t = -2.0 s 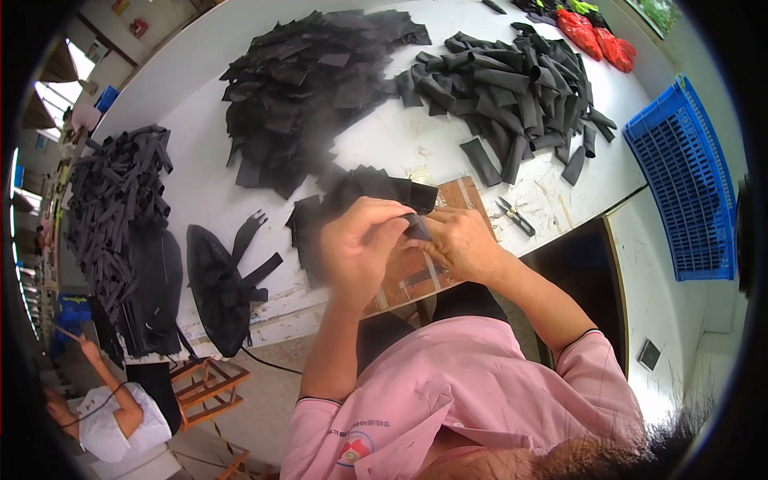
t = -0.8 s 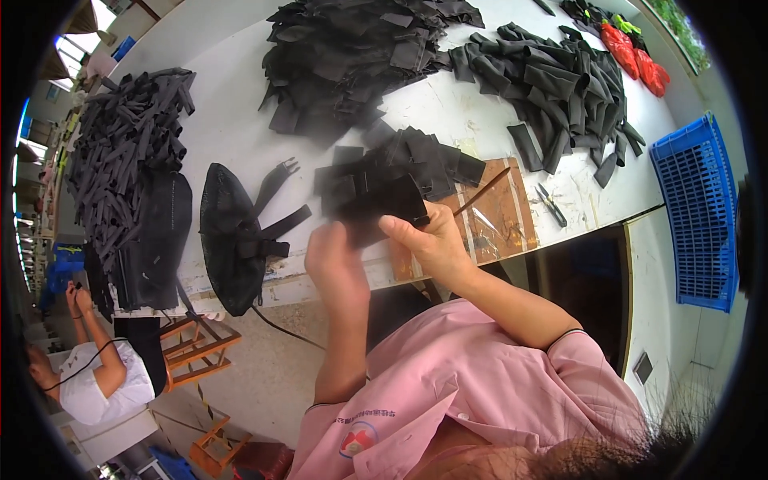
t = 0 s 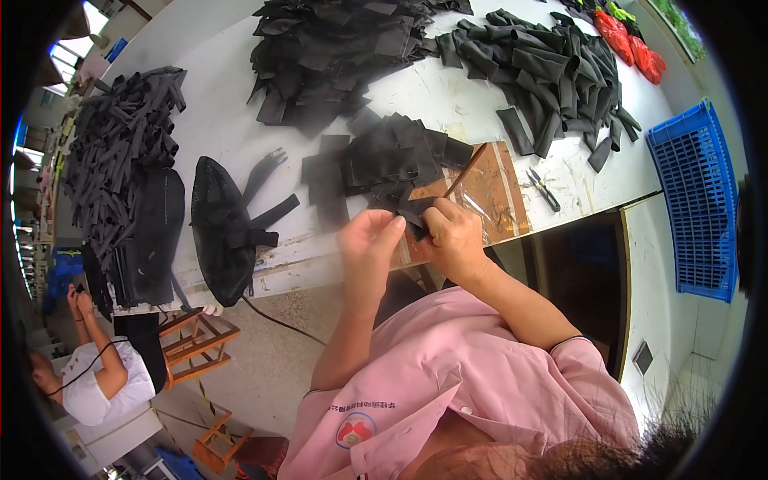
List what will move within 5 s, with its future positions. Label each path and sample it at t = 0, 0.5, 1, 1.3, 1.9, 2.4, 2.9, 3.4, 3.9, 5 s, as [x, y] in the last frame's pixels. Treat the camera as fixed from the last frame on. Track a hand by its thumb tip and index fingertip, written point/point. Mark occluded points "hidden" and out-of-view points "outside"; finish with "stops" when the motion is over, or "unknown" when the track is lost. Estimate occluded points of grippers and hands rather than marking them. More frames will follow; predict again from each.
dark gray fabric sleeve: [414, 215] [422, 220] [422, 226] [417, 226] [424, 218] [419, 230] [415, 230] [419, 227] [409, 222] [445, 242]
left hand: [399, 218]/[397, 220] [410, 231]/[412, 232] [413, 228]/[405, 228] [414, 230]/[409, 234] [409, 233]/[405, 233] [407, 232]/[406, 228] [406, 235]/[403, 234] [410, 235]/[406, 234] [398, 234]/[392, 226] [436, 242]/[427, 229]
right hand: [423, 236]/[432, 229] [431, 242]/[440, 233] [422, 237]/[434, 233] [425, 243]/[433, 235] [431, 244]/[436, 236] [418, 257]/[428, 225] [432, 228]/[425, 220] [427, 238]/[427, 231] [420, 240]/[424, 231] [458, 238]/[457, 242]

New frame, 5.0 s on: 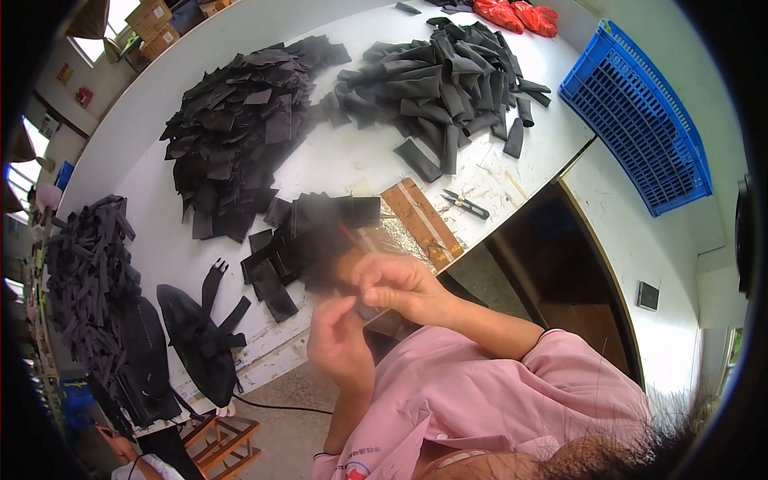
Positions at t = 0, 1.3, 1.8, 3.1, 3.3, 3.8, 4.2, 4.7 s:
dark gray fabric sleeve: [364, 302] [338, 225] [348, 237] [327, 233] [343, 235] [358, 216] [366, 223] [331, 233]
left hand: [357, 305]/[346, 296] [317, 227]/[322, 209] [325, 242]/[328, 225] [321, 242]/[320, 238] [345, 235]/[342, 227] [373, 222]/[369, 213] [367, 228]/[362, 226] [295, 243]/[302, 229]
right hand: [367, 298]/[371, 300] [337, 206]/[348, 226] [339, 218]/[353, 235] [350, 249]/[362, 228] [364, 250]/[373, 238] [358, 247]/[368, 249] [361, 256]/[367, 254] [357, 256]/[381, 243]

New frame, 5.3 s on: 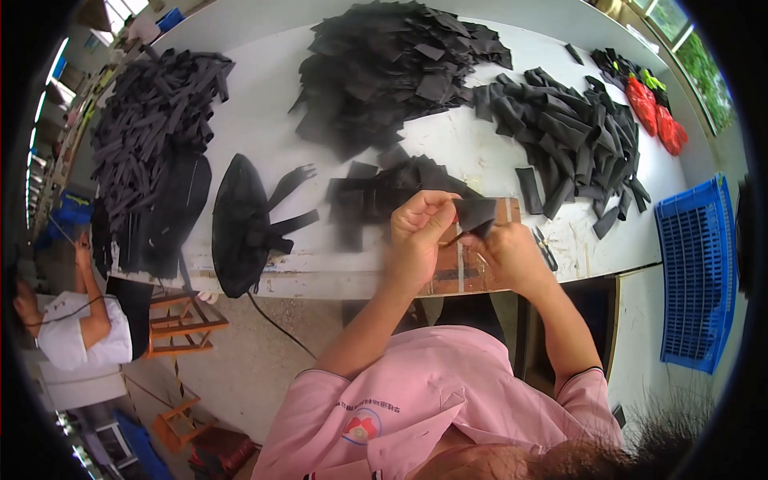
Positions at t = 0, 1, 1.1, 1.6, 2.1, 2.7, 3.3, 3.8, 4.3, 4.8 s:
dark gray fabric sleeve: hidden [394, 259] [410, 258] [445, 260] [437, 273] [434, 266] [431, 250] [448, 270] [470, 213] [469, 230]
left hand: [441, 205]/[448, 197] [365, 250]/[362, 246] [378, 256]/[380, 253] [419, 288]/[411, 273] [430, 273]/[429, 273] [419, 269]/[415, 266] [412, 255]/[413, 249] [449, 277]/[445, 253] [455, 202]/[474, 193] [465, 229]/[468, 213]
right hand: [468, 241]/[482, 243] [396, 287]/[410, 245] [407, 277]/[408, 261] [438, 276]/[456, 276] [432, 292]/[450, 283] [439, 276]/[442, 271] [443, 263]/[440, 270] [463, 262]/[460, 267] [490, 197]/[485, 217] [473, 217]/[466, 226]

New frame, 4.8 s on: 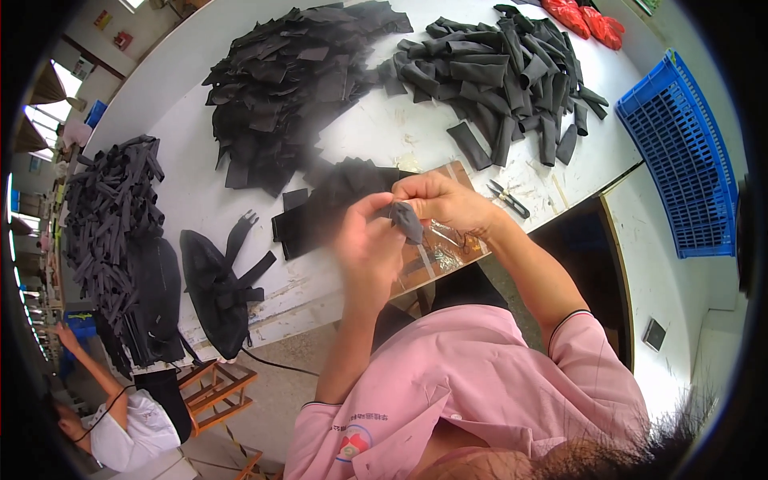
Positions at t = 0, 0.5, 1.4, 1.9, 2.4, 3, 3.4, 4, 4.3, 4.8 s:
dark gray fabric sleeve: [404, 220] [396, 206] [412, 211] [407, 210] [407, 206] [386, 216] [383, 211] hidden hidden hidden
dark gray fabric sleeve: hidden hidden hidden hidden hidden hidden hidden hidden [355, 230] [307, 234]
left hand: [397, 222]/[397, 203] [378, 204]/[379, 195] [401, 202]/[408, 200] [404, 208]/[415, 199] [412, 208]/[409, 200] [356, 208]/[364, 200] [351, 199]/[359, 194] [391, 185]/[374, 184] [342, 199]/[341, 198] [307, 257]/[304, 256]
right hand: [403, 206]/[402, 216] [406, 199]/[407, 192] [405, 229]/[405, 219] [405, 233]/[404, 219] [399, 236]/[413, 229] [395, 239]/[418, 232] [395, 234]/[415, 231] [461, 209]/[457, 218] [425, 270]/[427, 270] [328, 254]/[323, 244]

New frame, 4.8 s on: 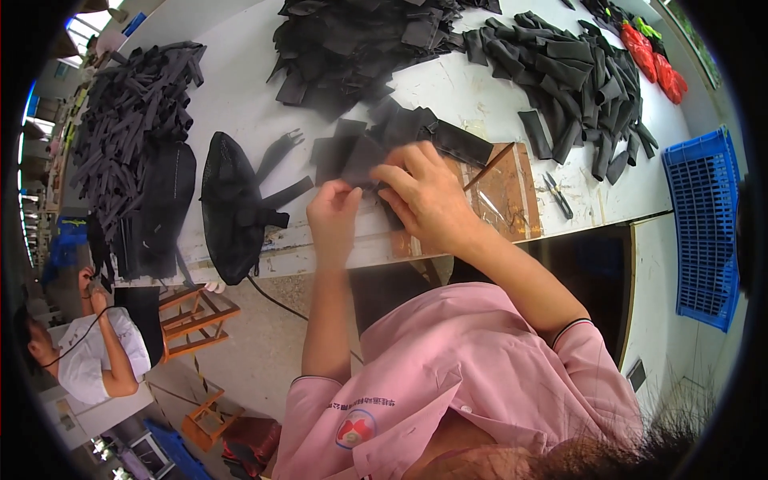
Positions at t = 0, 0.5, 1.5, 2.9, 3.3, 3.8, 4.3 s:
dark gray fabric sleeve: [366, 166] [388, 231] [410, 208] [472, 211] [502, 218] [498, 174] [495, 166]
left hand: [354, 192]/[351, 191] [355, 227]/[358, 213] [386, 229]/[381, 223] [465, 216]/[462, 208] [491, 188]/[497, 179] [490, 173]/[485, 145] [479, 169]/[482, 150]
right hand: [390, 192]/[389, 178] [386, 227]/[387, 214] [405, 236]/[407, 228] [488, 214]/[491, 215] [525, 157]/[518, 175] [488, 145]/[488, 168] [511, 152]/[500, 157]

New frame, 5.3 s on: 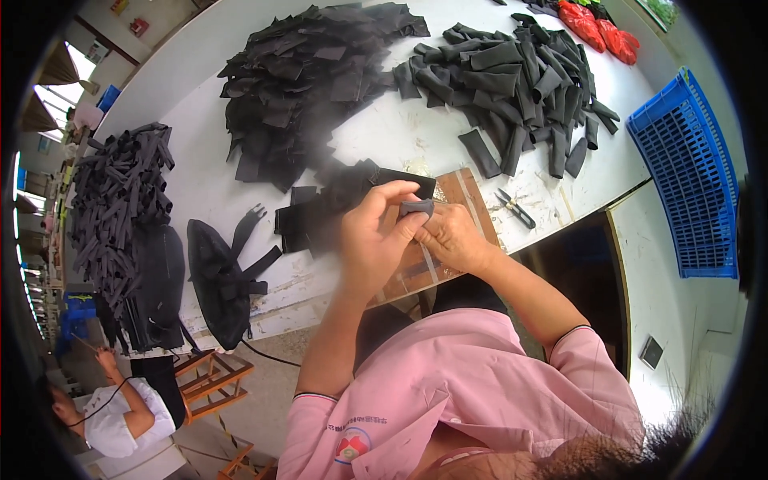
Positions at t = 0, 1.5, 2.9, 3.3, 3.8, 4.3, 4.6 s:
dark gray fabric sleeve: hidden [348, 239] [400, 256] [390, 258] [387, 251] [396, 261] [389, 249]
left hand: [418, 213]/[415, 204] [330, 210]/[324, 207] [383, 264]/[386, 262] [379, 260]/[377, 261] [382, 260]/[375, 255] [393, 274]/[386, 257] [376, 256]/[371, 246]
right hand: [409, 234]/[417, 230] [391, 283]/[400, 277] [410, 267]/[412, 263] [388, 281]/[395, 249] [397, 254]/[396, 249] [406, 254]/[404, 254] [396, 252]/[395, 256]

